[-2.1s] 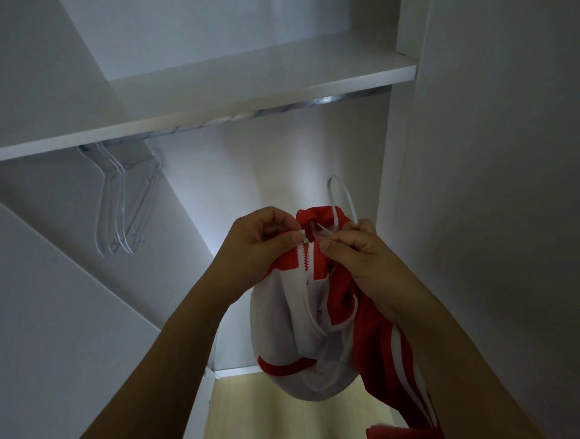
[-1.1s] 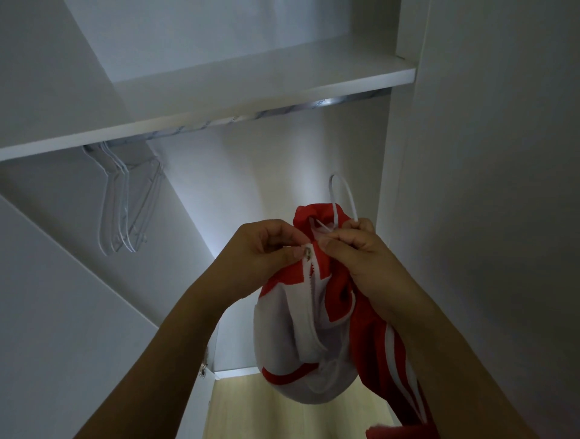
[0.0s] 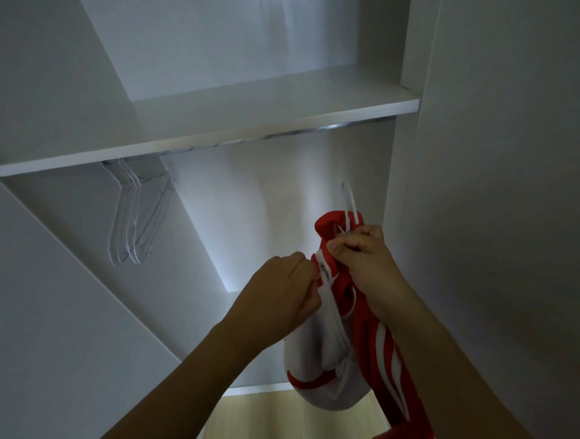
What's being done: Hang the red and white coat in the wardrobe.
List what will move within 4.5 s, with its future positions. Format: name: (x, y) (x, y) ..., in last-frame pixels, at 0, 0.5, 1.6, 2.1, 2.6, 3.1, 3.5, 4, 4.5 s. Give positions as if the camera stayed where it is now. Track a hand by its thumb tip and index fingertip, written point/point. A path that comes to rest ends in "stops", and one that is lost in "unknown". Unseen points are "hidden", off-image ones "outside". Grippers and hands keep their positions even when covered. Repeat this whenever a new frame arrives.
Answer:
red and white jacket: (346, 330) (336, 327) (336, 336) (337, 332) (342, 296) (328, 297) (323, 295) (315, 298) (316, 294)
white wire hanger: (347, 224) (337, 218) (331, 242) (355, 241) (337, 211) (328, 198) (326, 189) (316, 184) (321, 179)
left hand: (322, 280)/(314, 274) (295, 243)/(303, 245) (302, 238)/(307, 250) (276, 237)/(285, 250) (309, 252)/(303, 258) (311, 253)/(301, 269) (309, 258)/(301, 267) (302, 250)/(299, 259) (254, 242)/(251, 232)
right hand: (330, 240)/(329, 242) (322, 235)/(317, 239) (311, 272)/(317, 273) (336, 252)/(336, 256) (319, 234)/(321, 239) (313, 219)/(312, 223) (310, 217)/(309, 219) (304, 210)/(304, 213) (304, 208)/(307, 213)

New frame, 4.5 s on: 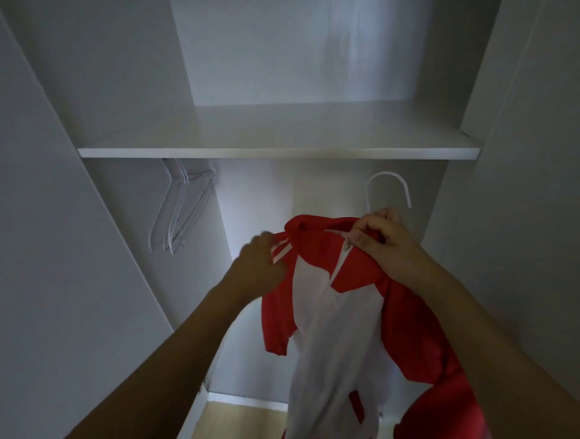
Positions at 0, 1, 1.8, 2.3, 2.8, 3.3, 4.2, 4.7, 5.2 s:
red and white jacket: (344, 321) (275, 324) (275, 249) (284, 246) (293, 251) (287, 246) (287, 246) (287, 246) hidden
white wire hanger: (369, 210) (294, 237) (283, 176) (297, 180) (299, 181) hidden hidden hidden hidden
left hand: (290, 257)/(289, 247) (244, 252)/(248, 245) (272, 198)/(273, 195) (289, 198)/(287, 198) (302, 210)/(296, 211) (285, 205)/(281, 200) (439, 338)/(453, 311) unknown
right hand: (347, 235)/(349, 240) (307, 241)/(296, 243) (289, 175)/(284, 175) (310, 178)/(307, 180) (301, 189)/(304, 187) (329, 208)/(334, 190) outside/(573, 427) unknown

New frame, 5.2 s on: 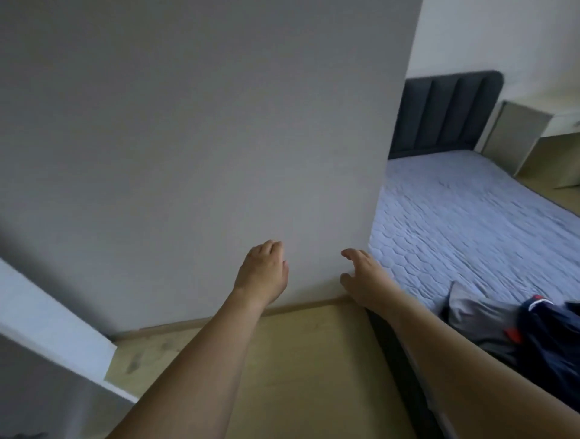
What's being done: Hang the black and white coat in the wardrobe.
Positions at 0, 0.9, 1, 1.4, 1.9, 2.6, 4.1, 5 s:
left hand: (285, 257)/(280, 242) outside/(561, 242) outside outside outside outside outside outside
right hand: (343, 273)/(342, 250) outside outside outside outside outside outside outside

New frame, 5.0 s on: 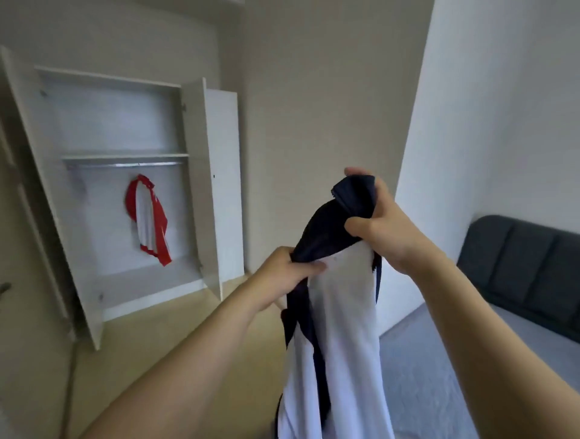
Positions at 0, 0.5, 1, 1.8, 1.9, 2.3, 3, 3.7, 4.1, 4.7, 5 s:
black and white jacket: (337, 317) (193, 265) (148, 233) (126, 204) (124, 205) (124, 206) (127, 210) (127, 215) (131, 215) (125, 198) (133, 190)
white wire hanger: hidden hidden hidden hidden hidden hidden (85, 182) (110, 176) (113, 168) (117, 164) (128, 157)
left hand: (324, 267)/(321, 271) (173, 187)/(176, 191) (121, 170)/(123, 169) (115, 182)/(114, 186) (112, 184)/(114, 187) (98, 185)/(96, 189) (85, 183)/(83, 186) (101, 174)/(101, 180) (101, 166)/(101, 172) (104, 162)/(105, 168) (110, 181)/(104, 185)
right hand: (351, 225)/(341, 172) (220, 216)/(214, 209) (152, 196)/(150, 188) (125, 159)/(123, 162) (125, 163)/(122, 165) (117, 170)/(116, 171) (122, 180)/(122, 179) (125, 178)/(124, 177) (122, 179)/(123, 178) (117, 161)/(122, 162) (129, 152)/(135, 155)

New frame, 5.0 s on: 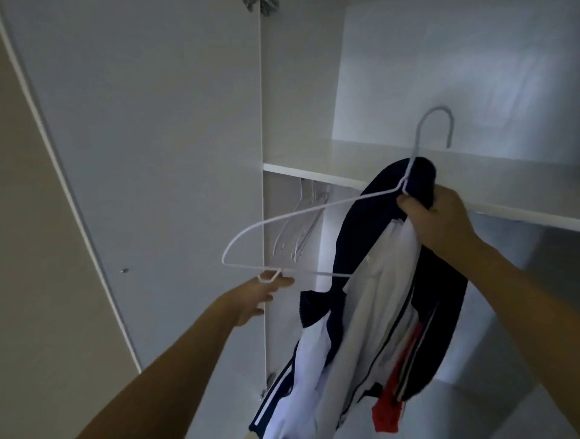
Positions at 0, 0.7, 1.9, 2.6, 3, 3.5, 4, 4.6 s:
black and white jacket: (367, 299) (462, 346) (398, 304) (427, 305) (421, 318) (464, 364) (431, 412) (418, 387)
white wire hanger: (385, 217) (483, 274) (429, 179) (533, 182) (538, 200) outside (491, 327) (453, 314)
left hand: (295, 282)/(289, 275) (352, 294)/(353, 294) (394, 253)/(389, 237) (381, 338)/(403, 330) (428, 341)/(404, 335) (325, 296)/(331, 287) (416, 297)/(434, 288) (411, 278)/(414, 282)
right hand: (399, 197)/(418, 215) (504, 249)/(536, 275) (419, 206)/(427, 223) (497, 214)/(497, 230) (498, 229)/(490, 235) outside (512, 372)/(553, 329) (464, 367)/(483, 335)

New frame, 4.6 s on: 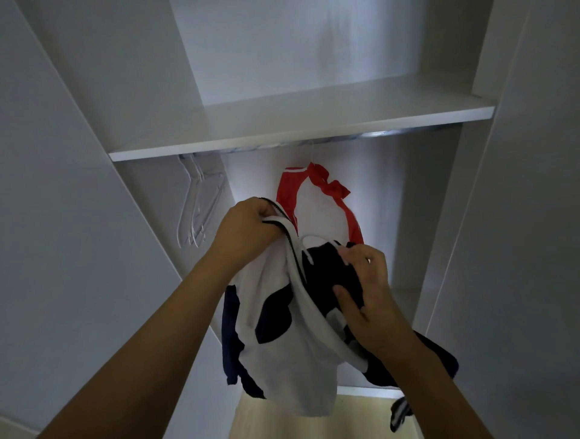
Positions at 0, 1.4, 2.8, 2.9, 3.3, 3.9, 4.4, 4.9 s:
black and white jacket: (304, 317) (311, 323) (315, 339) (312, 342) (313, 346) (315, 348) stops
white wire hanger: (313, 240) (334, 239) (317, 253) (316, 254) (318, 257) (319, 261) (330, 255) (320, 260)
left hand: (280, 222)/(281, 224) (288, 241)/(299, 228) (288, 268)/(292, 263) (283, 265)/(286, 260) (261, 257)/(268, 256) (281, 263)/(283, 260) (267, 292)/(265, 299) (311, 254)/(310, 292)
right hand: (336, 282)/(335, 249) (313, 267)/(309, 265) (297, 274)/(298, 267) (300, 273)/(307, 282) (314, 267)/(323, 286) (311, 278)/(319, 292) (327, 263)/(333, 282) (319, 277)/(313, 274)

